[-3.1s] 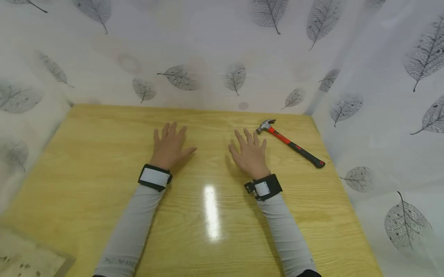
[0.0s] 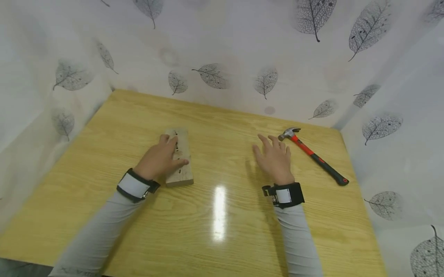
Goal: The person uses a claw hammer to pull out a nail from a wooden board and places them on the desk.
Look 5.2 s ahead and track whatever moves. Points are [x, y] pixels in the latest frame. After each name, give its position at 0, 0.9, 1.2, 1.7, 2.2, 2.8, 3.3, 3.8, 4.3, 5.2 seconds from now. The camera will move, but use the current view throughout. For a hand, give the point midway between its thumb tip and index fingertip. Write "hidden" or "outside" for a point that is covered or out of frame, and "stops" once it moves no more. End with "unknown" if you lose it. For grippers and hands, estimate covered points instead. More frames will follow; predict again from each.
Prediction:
wooden board: [178, 158] [228, 140] stops
red and black claw hammer: [312, 154] [312, 154] [312, 154] [312, 154] [312, 155] [311, 154] [311, 152] [275, 139] [240, 146] [241, 127]
left hand: [181, 149] [221, 134] [221, 132] [204, 126] [198, 123] [198, 123] [198, 121] [231, 129] [238, 151] [230, 140]
right hand: [257, 141] [259, 141] [268, 141] [309, 149] [328, 167] [323, 167] [318, 170] [288, 153] [259, 159] [273, 110]

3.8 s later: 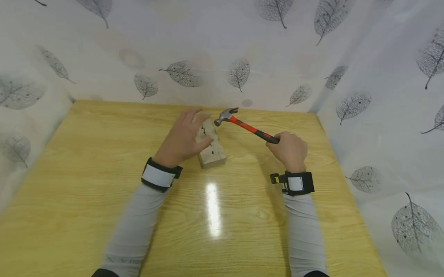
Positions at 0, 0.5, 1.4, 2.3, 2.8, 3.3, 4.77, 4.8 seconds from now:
red and black claw hammer: [256, 132] [221, 145] [219, 126] [229, 134] [237, 133] [229, 131] [198, 100] [198, 100]
left hand: [210, 129] [221, 150] [210, 140] [229, 143] [198, 124] [197, 134] [203, 136] [203, 136]
right hand: [270, 144] [243, 155] [249, 103] [244, 113] [244, 110] [236, 107] [184, 70] [184, 70]

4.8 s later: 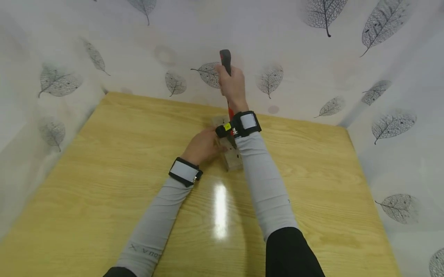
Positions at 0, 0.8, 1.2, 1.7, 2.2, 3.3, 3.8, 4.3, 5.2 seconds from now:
red and black claw hammer: [230, 104] [252, 116] [257, 129] [261, 136] [266, 139] [273, 145] stops
small metal nail: hidden hidden hidden hidden hidden [222, 126] [176, 126] [149, 135] [145, 138]
left hand: [227, 140] [224, 145] [222, 141] [221, 140] [225, 130] [224, 126] [172, 128] [146, 138] [191, 120]
right hand: [218, 72] [259, 92] [268, 111] [275, 121] [282, 121] [293, 126] [294, 126] [292, 124] [289, 125]

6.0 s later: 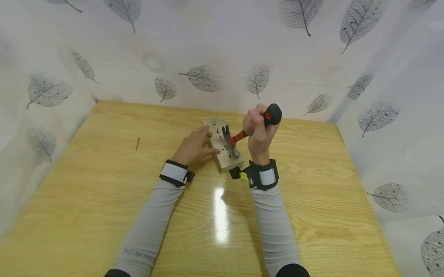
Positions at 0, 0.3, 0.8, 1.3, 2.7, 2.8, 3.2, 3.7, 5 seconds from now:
red and black claw hammer: [246, 132] [239, 126] [230, 109] [221, 102] [231, 110] [232, 113] [233, 119] [247, 133] [270, 143]
left hand: [215, 141] [215, 140] [215, 140] [215, 141] [214, 139] [213, 137] [211, 134] [210, 135] [233, 145]
right hand: [253, 117] [240, 105] [221, 80] [208, 71] [230, 81] [231, 85] [235, 93] [257, 118] [291, 122]

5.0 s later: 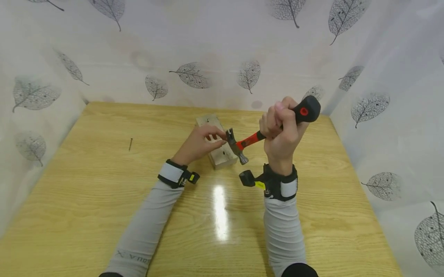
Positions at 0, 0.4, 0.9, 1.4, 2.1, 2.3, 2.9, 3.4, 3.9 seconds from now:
red and black claw hammer: [260, 135] [259, 137] [258, 136] [258, 136] [256, 136] [256, 137] [255, 134] [237, 122] [227, 114]
small metal nail: [227, 139] [224, 134] [184, 126] [138, 140] [135, 141] stops
left hand: [226, 141] [222, 136] [181, 130] [135, 141] [133, 143] [140, 132] [203, 132] stops
right hand: [279, 113] [277, 113] [275, 113] [273, 112] [271, 112] [270, 111] [270, 112] [248, 105] [234, 92]

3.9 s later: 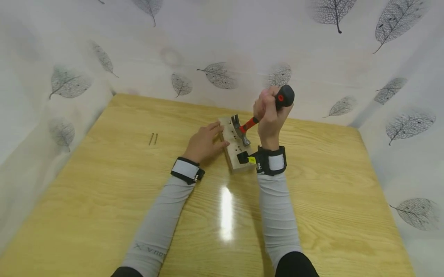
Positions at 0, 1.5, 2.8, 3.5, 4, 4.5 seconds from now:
red and black claw hammer: [256, 120] [239, 93] [257, 113] [278, 141] [307, 155] [305, 157]
left hand: [226, 135] [227, 134] [227, 135] [226, 134] [248, 139] [255, 149]
right hand: [267, 98] [231, 60] [271, 88] [299, 127] [339, 134] [334, 133]

